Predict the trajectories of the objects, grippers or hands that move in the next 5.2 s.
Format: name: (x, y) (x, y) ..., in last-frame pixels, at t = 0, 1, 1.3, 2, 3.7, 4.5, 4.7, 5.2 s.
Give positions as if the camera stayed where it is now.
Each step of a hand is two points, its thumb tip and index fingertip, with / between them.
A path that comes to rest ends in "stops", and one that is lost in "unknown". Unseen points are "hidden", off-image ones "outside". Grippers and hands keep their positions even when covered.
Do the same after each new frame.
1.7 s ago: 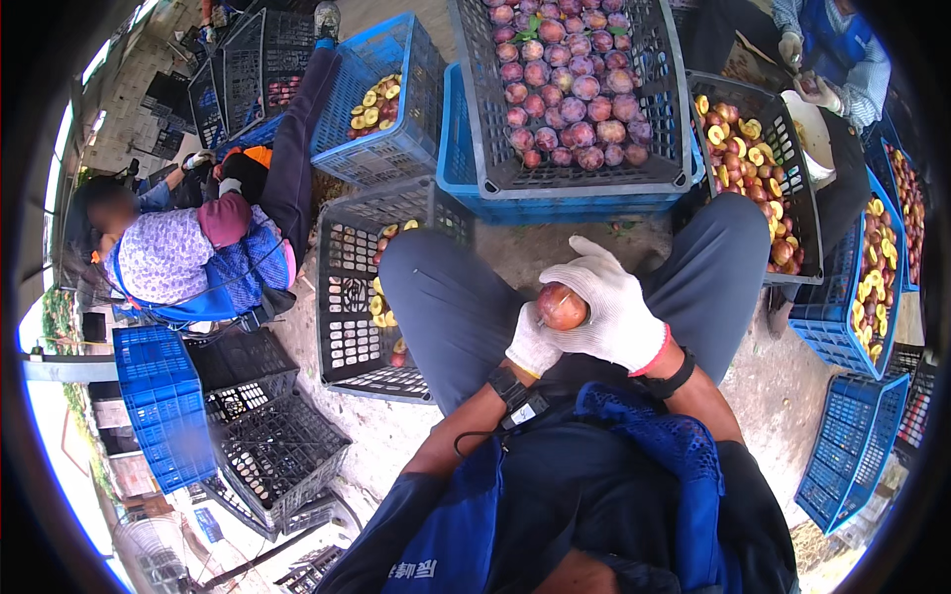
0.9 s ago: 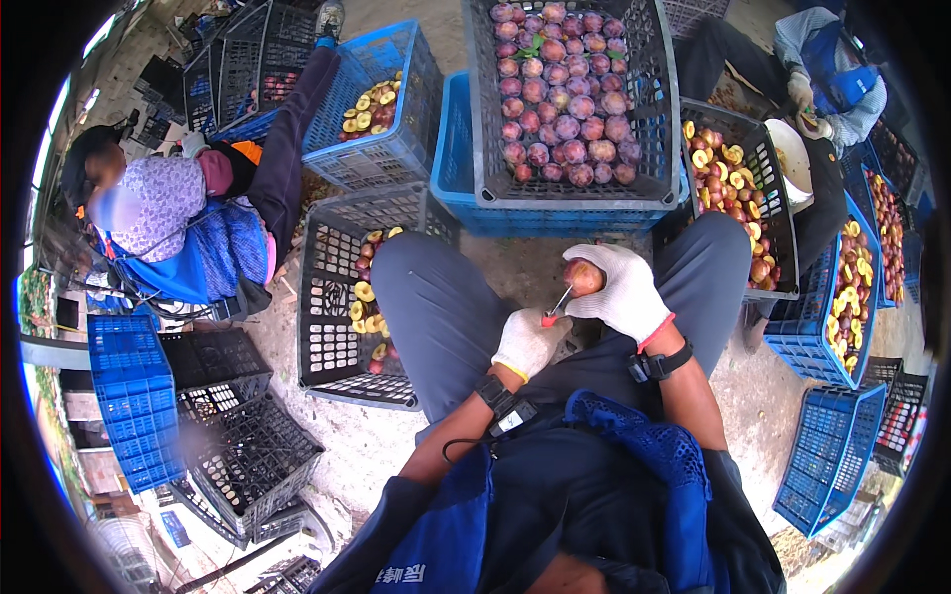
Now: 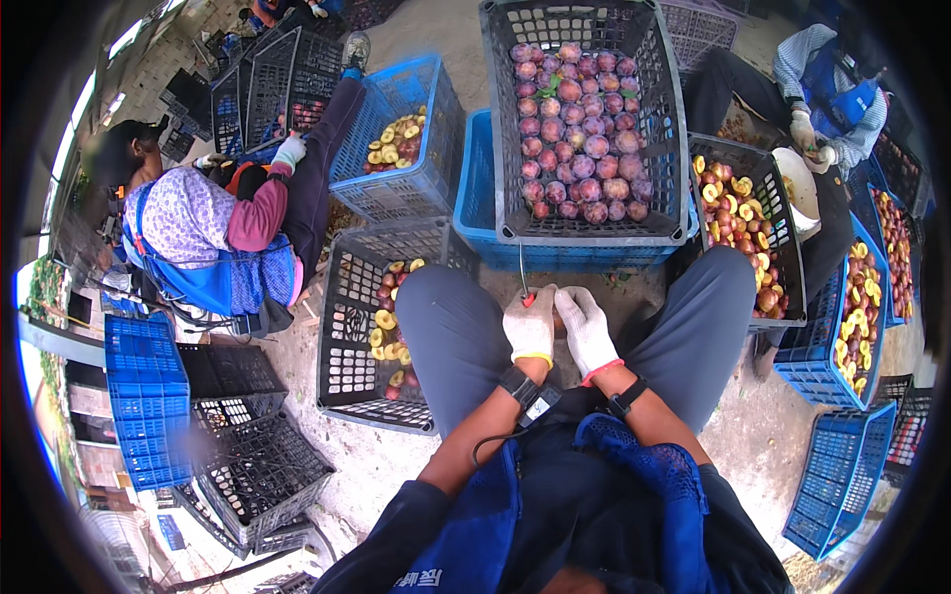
curved knife with red handle: (525, 282) (592, 279) (606, 301) (416, 253) (503, 248) (558, 310) stops
purple plum: hidden hidden hidden hidden (546, 203) (574, 311) (578, 312) (569, 315)
left hand: (552, 288)/(554, 297) (579, 277)/(572, 277) (584, 290)/(579, 286) (469, 255)/(476, 265) (522, 260)/(519, 264) (562, 332)/(554, 290) (567, 338)/(562, 293) (570, 330)/(565, 317)
right hand: (559, 300)/(555, 299) (577, 294)/(568, 298) (575, 289)/(564, 286) (640, 242)/(617, 267) (555, 229)/(540, 184) (570, 319)/(569, 299) (576, 333)/(570, 297) (574, 322)/(566, 297)

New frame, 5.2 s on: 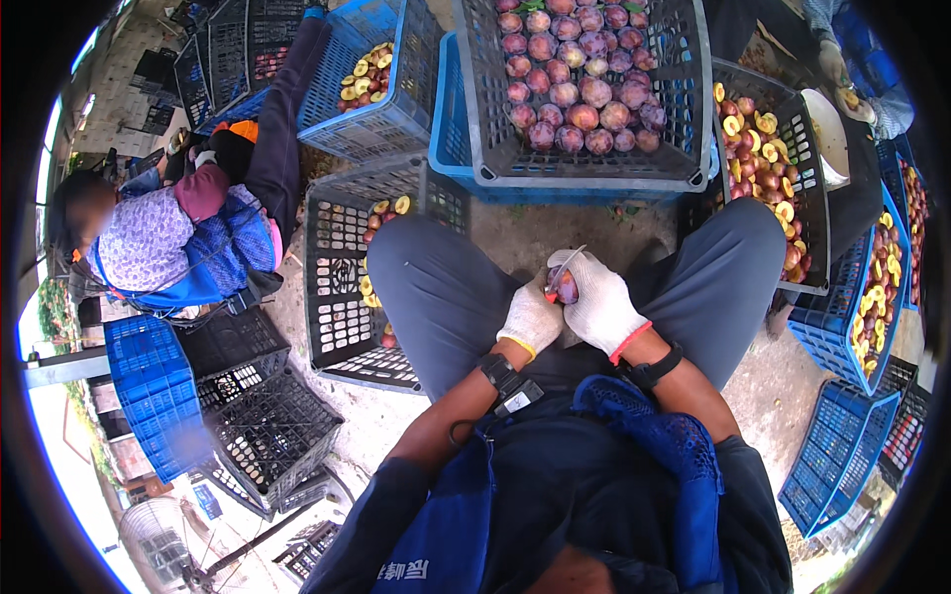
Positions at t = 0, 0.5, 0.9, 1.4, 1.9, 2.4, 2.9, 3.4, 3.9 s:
curved knife with red handle: (557, 275) (512, 245) (553, 275) (579, 268) (579, 252) (577, 237) (579, 250) (583, 262) (574, 261)
purple plum: (563, 285) (596, 238) (592, 262) (591, 255) (595, 233) (571, 235) (566, 272) (569, 298) (569, 297)
left hand: (566, 296)/(560, 278) (542, 285)/(543, 257) (565, 299)/(561, 298) (581, 266)/(579, 264) (583, 263)/(584, 261) (578, 270)/(574, 273) (575, 289)/(569, 288) (578, 293)/(575, 291) (574, 291)/(576, 290)
right hand: (569, 293)/(559, 263) (591, 263)/(596, 221) (571, 292)/(584, 236) (566, 282)/(579, 230) (571, 248)/(579, 218) (548, 261)/(564, 218) (543, 294)/(565, 252) (545, 320)/(561, 278) (540, 327)/(554, 280)

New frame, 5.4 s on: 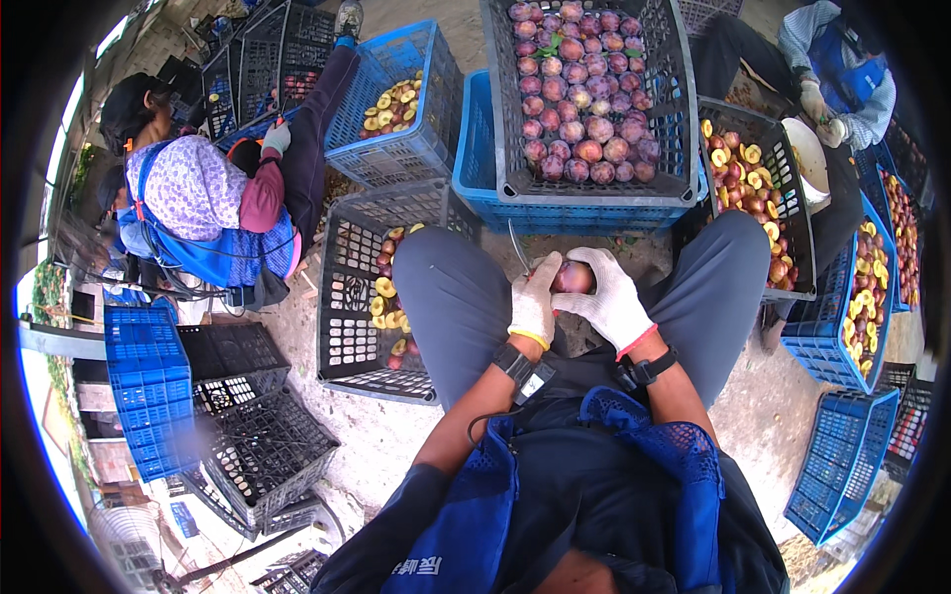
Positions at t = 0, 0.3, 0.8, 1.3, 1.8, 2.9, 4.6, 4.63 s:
curved knife with red handle: (520, 255) (533, 247) (592, 245) (612, 265) (504, 226) (469, 198) (545, 215) (545, 214)
left hand: (554, 256)/(559, 258) (567, 251)/(566, 256) (592, 255)/(582, 260) (598, 254)/(593, 250) (561, 251)/(559, 242) (505, 194)/(510, 210) (561, 234)/(556, 234) (563, 236)/(557, 236)
right hand: (559, 299)/(575, 256) (569, 262)/(568, 259) (598, 248)/(587, 253) (591, 254)/(581, 252) (583, 238)/(571, 254) (465, 396)/(484, 377) (621, 194)/(601, 199) (624, 199)/(603, 207)

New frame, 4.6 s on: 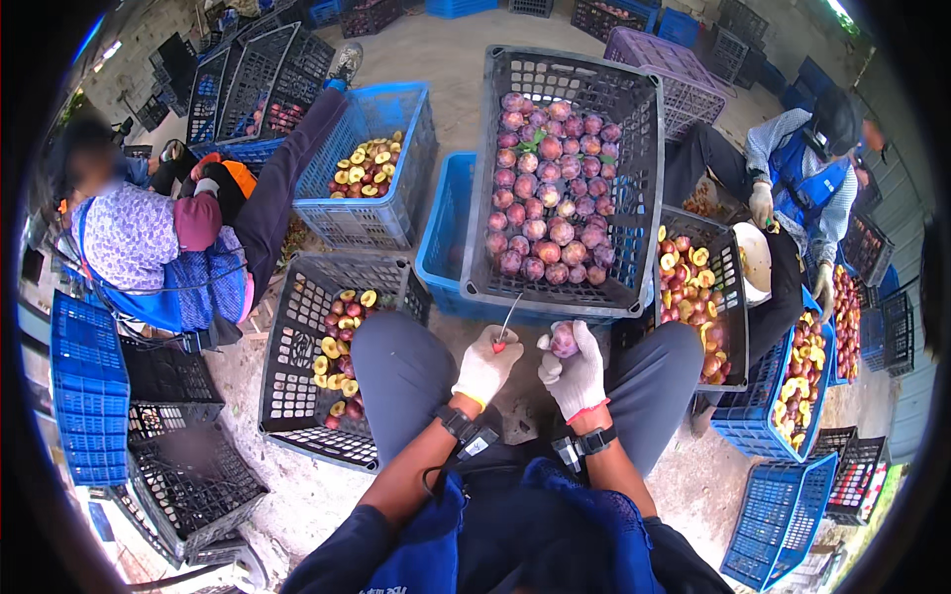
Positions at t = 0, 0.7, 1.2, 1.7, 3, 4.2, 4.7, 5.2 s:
curved knife with red handle: (505, 324) (514, 359) (525, 360) (523, 361) (541, 366) (533, 362) (533, 352) (518, 350)
red-purple plum: (565, 340) (548, 361) (543, 367) (550, 362) (559, 375) (563, 352) (564, 346) (543, 348)
left hand: (519, 346)/(514, 344) (536, 383)/(532, 390) (538, 388)/(524, 375) (532, 383)/(525, 370) (541, 392)/(532, 389) (543, 376)/(538, 373) (536, 365)/(534, 367) (531, 372)/(529, 369)
right hand: (580, 321)/(560, 325) (568, 337)/(539, 340) (561, 335)/(531, 353) (565, 332)/(541, 349) (564, 350)/(557, 355) (580, 349)/(559, 330) (538, 362)/(554, 330) (523, 366)/(533, 336)

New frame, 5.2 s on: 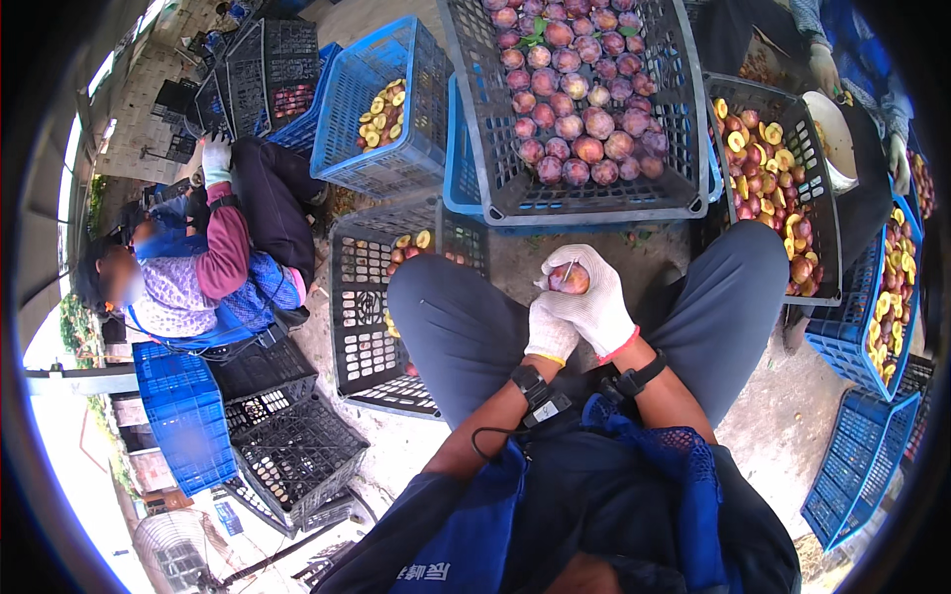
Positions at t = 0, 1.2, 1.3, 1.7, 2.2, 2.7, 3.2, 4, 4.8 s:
curved knife with red handle: (566, 275) (577, 298) (574, 301) (560, 310) (561, 332) (565, 313) (492, 307) (527, 277) (595, 288)
red-purple plum: (569, 281) (552, 338) (553, 332) (540, 336) (566, 342) (614, 284) (539, 327) hidden hidden
left hand: (583, 298)/(581, 295) (574, 332)/(575, 333) (575, 334)/(574, 334) (574, 331)/(576, 325) (579, 337)/(579, 327) (572, 337)/(568, 336) (520, 306)/(526, 304) (533, 281)/(529, 286) (577, 283)/(568, 284)
right hand: (548, 305)/(553, 267) (529, 365)/(537, 318) (534, 355)/(543, 315) (520, 366)/(532, 320) (548, 378)/(547, 323) (617, 298)/(604, 269) (537, 342)/(537, 300) (545, 284)/(535, 285) (539, 298)/(546, 297)

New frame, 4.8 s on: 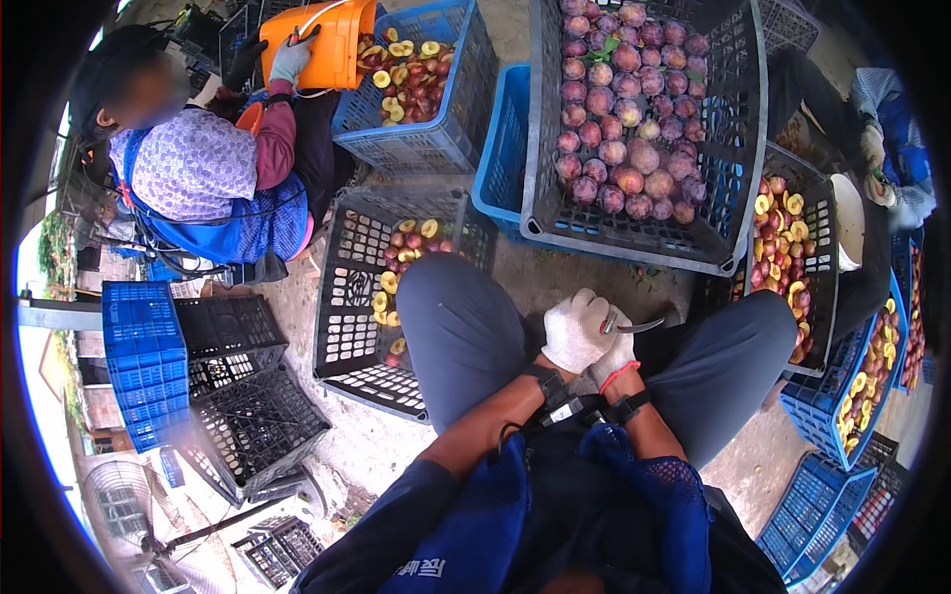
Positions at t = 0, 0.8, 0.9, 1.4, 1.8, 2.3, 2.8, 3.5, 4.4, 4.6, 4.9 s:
curved knife with red handle: (627, 328) (638, 365) (636, 366) (588, 284) (582, 283) (597, 283) (617, 313) (554, 309) (520, 321) (564, 351) (588, 354)
red-purple plum: hidden hidden hidden (608, 320) hidden hidden hidden (606, 336) (625, 329) (622, 329) (607, 342)
left hand: (609, 319)/(601, 318) (616, 347)/(611, 338) (614, 345)/(611, 336) (610, 298)/(602, 305) (599, 289)/(593, 302) (592, 292)/(583, 296) (600, 300)/(594, 299) (595, 303)/(597, 311) (562, 335)/(562, 347) (595, 370)/(587, 381) (600, 371)/(590, 372)
right hand: (565, 324)/(569, 323) (578, 338)/(584, 326) (572, 335)/(575, 327) (624, 292)/(606, 303) (613, 288)/(600, 296) (598, 301)/(588, 304) (585, 310)/(582, 303) (624, 304)/(612, 312) (660, 319)/(621, 303) (663, 322)/(620, 300) (651, 339)/(608, 308)

